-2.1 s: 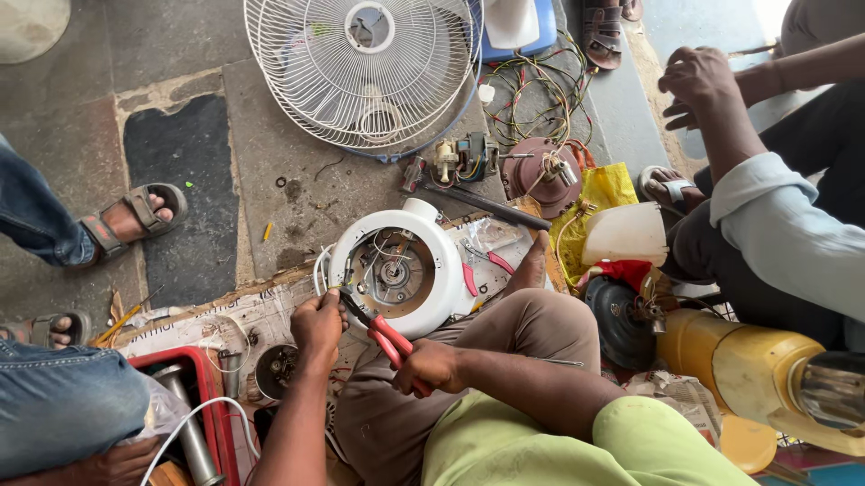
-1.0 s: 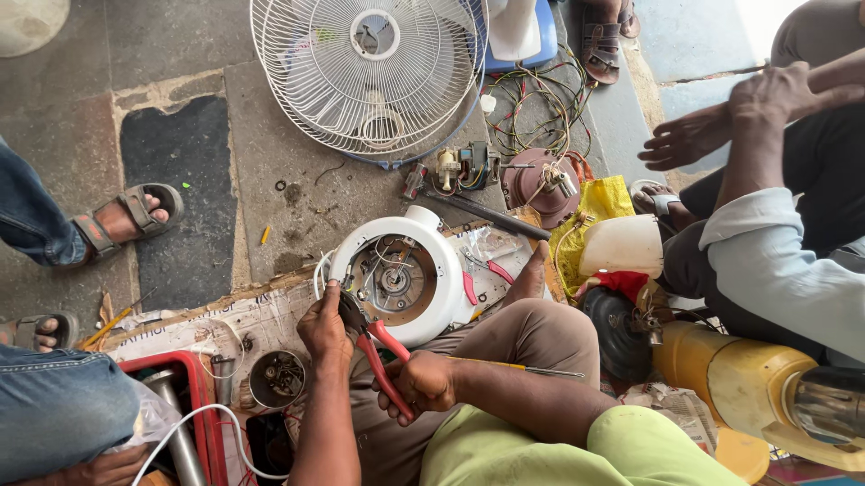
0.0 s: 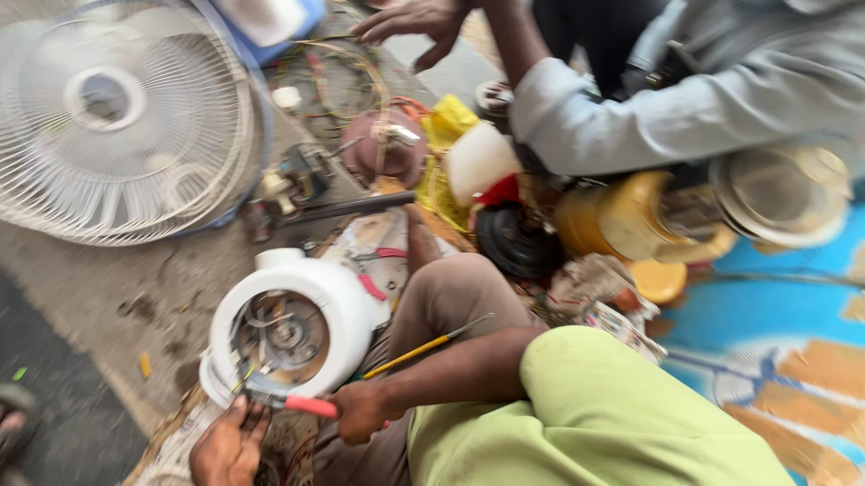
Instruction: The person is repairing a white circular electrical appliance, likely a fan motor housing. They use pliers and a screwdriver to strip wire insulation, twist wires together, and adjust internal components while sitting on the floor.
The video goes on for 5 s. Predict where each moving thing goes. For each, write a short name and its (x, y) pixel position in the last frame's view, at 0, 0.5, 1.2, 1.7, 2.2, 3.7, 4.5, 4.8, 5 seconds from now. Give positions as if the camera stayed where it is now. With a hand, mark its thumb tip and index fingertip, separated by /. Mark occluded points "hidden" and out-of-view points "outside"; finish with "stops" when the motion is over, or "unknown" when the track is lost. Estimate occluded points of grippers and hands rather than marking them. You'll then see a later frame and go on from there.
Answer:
red-handled combination pliers: (300, 402) (311, 393) (334, 431) outside outside stops
left hand: (239, 396)/(246, 394) (243, 379)/(249, 384) (191, 435)/(207, 451) (234, 383)/(220, 392) (230, 387)/(223, 395) (233, 394)/(241, 382) (239, 386)/(250, 392) (215, 403)/(220, 390) (210, 404)/(220, 401)
right hand: (361, 434)/(328, 415) (354, 432)/(348, 427) (382, 433)/(348, 427) (390, 483)/outside (242, 380)/(241, 377) (211, 372)/(218, 373) (213, 354)/(228, 353) (177, 372)/(187, 375) (214, 340)/(222, 339)

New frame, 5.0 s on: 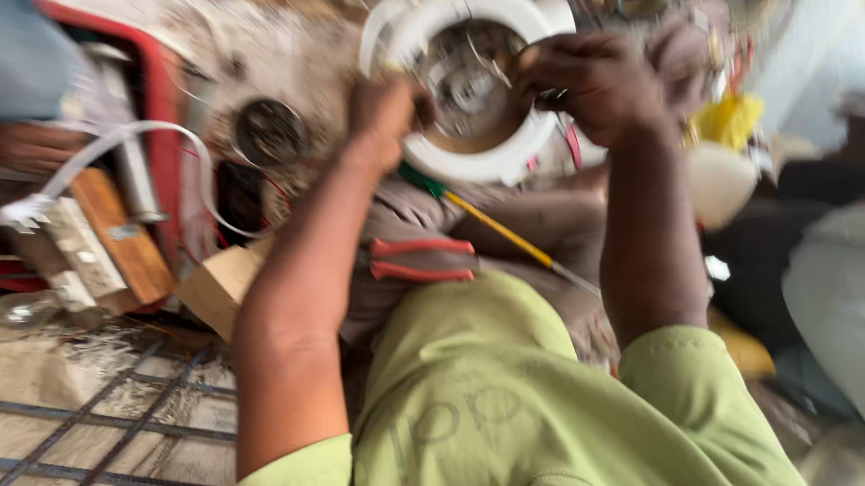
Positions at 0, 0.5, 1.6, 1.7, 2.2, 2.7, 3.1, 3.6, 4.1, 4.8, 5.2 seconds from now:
pink-handled wire stripper: (557, 143) (560, 143) (699, 142) (670, 182) (625, 209) (636, 163) (458, 132) (402, 109) (419, 102) (391, 139) (496, 185)
left hand: (422, 86)/(430, 96) (433, 82)/(427, 81) (429, 87)/(423, 88) (429, 84)/(422, 87) (420, 78)/(425, 100) (407, 76)/(418, 83) (378, 37)/(383, 66) (379, 26)/(370, 63) (382, 38)/(379, 65) (352, 16)/(355, 40) (338, 75)/(326, 72)
right hand: (536, 62)/(529, 67) (553, 137)/(559, 139) (690, 160)/(691, 166) (688, 201)/(692, 201) (600, 237)/(609, 206) (592, 196)/(598, 175) (449, 126)/(431, 127) (401, 124)/(388, 121) (404, 111)/(399, 115) (384, 148)/(375, 146) (509, 216)/(473, 185)

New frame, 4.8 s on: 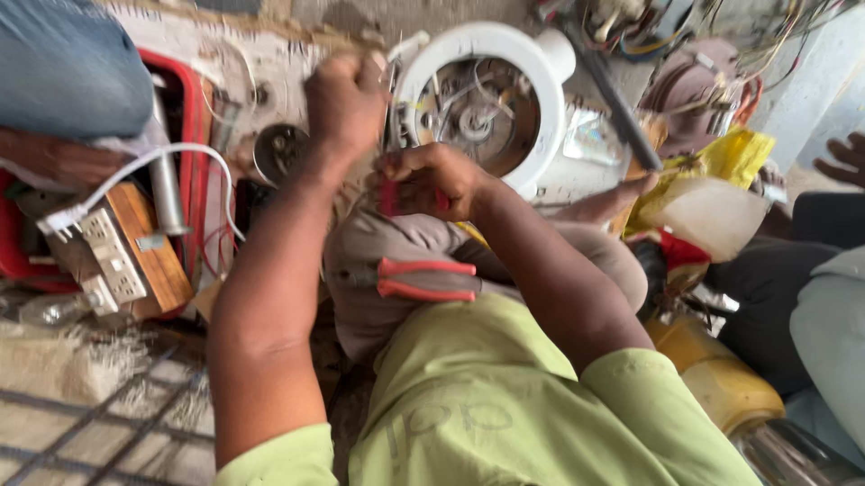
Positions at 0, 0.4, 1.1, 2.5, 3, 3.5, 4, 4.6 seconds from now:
pink-handled wire stripper: (401, 165) (500, 216) (600, 184) (604, 176) (610, 181) (605, 179) (606, 173) (602, 171)
left hand: (371, 50)/(373, 72) (355, 102)/(343, 99) (448, 115)/(441, 119) (437, 128)/(430, 143) (373, 132)/(353, 110) (448, 94)/(438, 101) (432, 91)/(426, 104) (429, 97)/(424, 107)
right hand: (395, 174)/(386, 171) (511, 247)/(478, 214) (604, 198)/(573, 166) (605, 182)/(581, 159) (609, 173)/(594, 161) (602, 174)/(589, 161) (604, 171)/(590, 158) (595, 166)/(588, 156)

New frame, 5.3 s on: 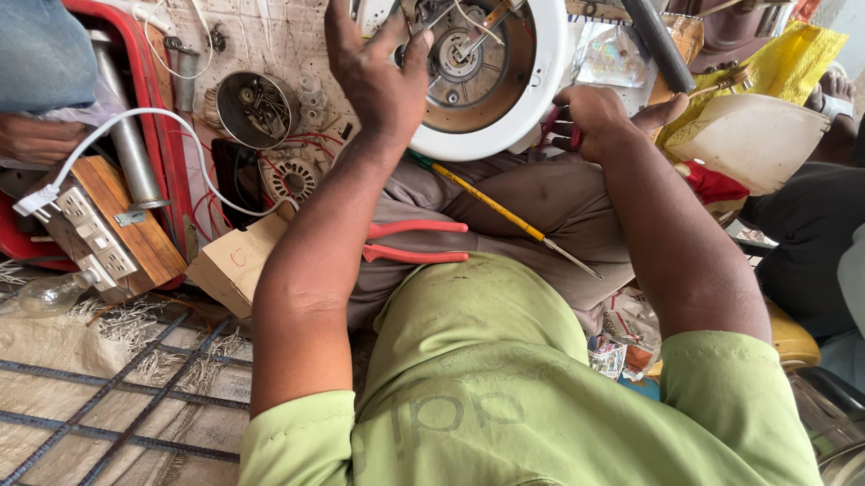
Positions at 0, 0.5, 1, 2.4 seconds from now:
pink-handled wire stripper: (562, 127) (556, 121) (576, 99) (589, 59)
left hand: (424, 33)/(402, 22) (405, 21)/(399, 19) (421, 37)/(409, 45) (390, 19)/(385, 9)
right hand: (558, 93)/(552, 99) (557, 91)/(570, 88) (573, 74)/(568, 86) (559, 66)/(599, 32)

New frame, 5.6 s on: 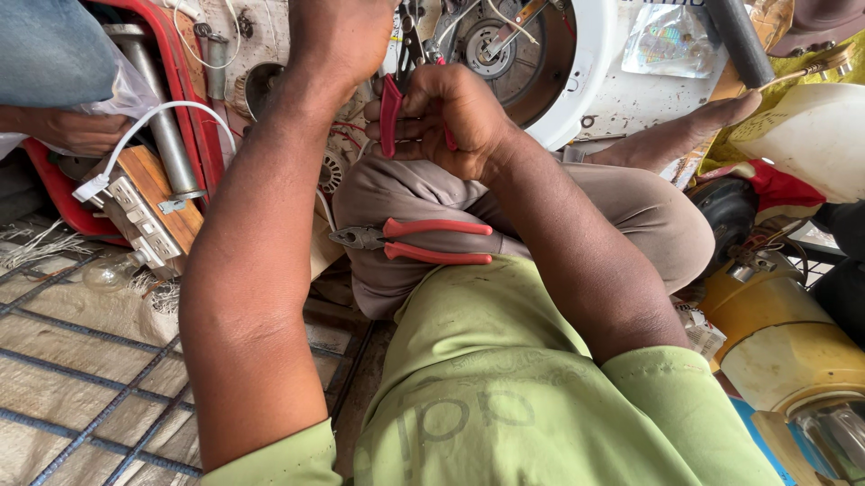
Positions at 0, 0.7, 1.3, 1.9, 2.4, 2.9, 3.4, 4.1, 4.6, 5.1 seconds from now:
pink-handled wire stripper: (412, 89) (417, 88) (419, 87) (413, 81) (416, 79) (417, 76) (414, 84) (515, 176) (660, 83) (664, 87)
left hand: outside/(380, 0) outside outside/(384, 5) outside outside outside (400, 0)/(393, 13) (399, 5)/(398, 12) (405, 41)/(389, 39) (421, 22)/(422, 36)
right hand: (412, 100)/(386, 100) (415, 93)/(398, 105) (407, 89)/(394, 100) (401, 103)/(386, 98) (399, 103)/(388, 96) (404, 98)/(385, 88) (411, 109)/(387, 106) (551, 236)/(481, 182) (671, 67)/(653, 52) (644, 85)/(647, 78)

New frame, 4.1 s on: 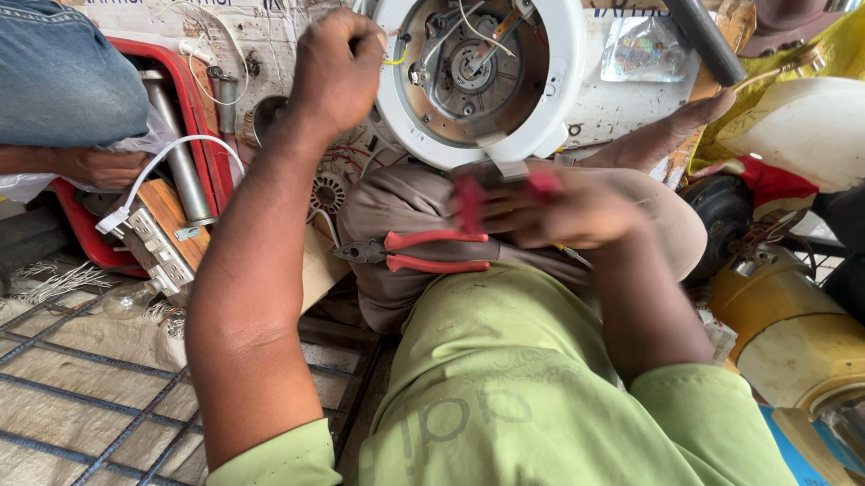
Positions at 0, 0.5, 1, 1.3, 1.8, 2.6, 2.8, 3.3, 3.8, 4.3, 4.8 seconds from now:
pink-handled wire stripper: (500, 182) (634, 76) (641, 79) (638, 84) (640, 90) (627, 100) (635, 96) (638, 97) (593, 93) (548, 130) (556, 132)
left hand: (376, 36)/(376, 42) (385, 68)/(370, 69) (398, 48)/(402, 60) (398, 47)/(400, 47) (403, 41)/(399, 44) (393, 46)/(390, 51) (396, 44)/(392, 49) (392, 48)/(395, 52) (330, 38)/(342, 81) (313, 106)/(332, 111) (364, 140)/(376, 140)
right hand: (540, 236)/(469, 192) (640, 61)/(623, 48) (621, 79)/(623, 72) (611, 76)/(614, 78) (613, 85)/(620, 89) (610, 91)/(614, 92) (613, 88)/(616, 91) (610, 89)/(626, 88) (579, 113)/(590, 84) (574, 112)/(578, 121) (575, 120)/(598, 123)

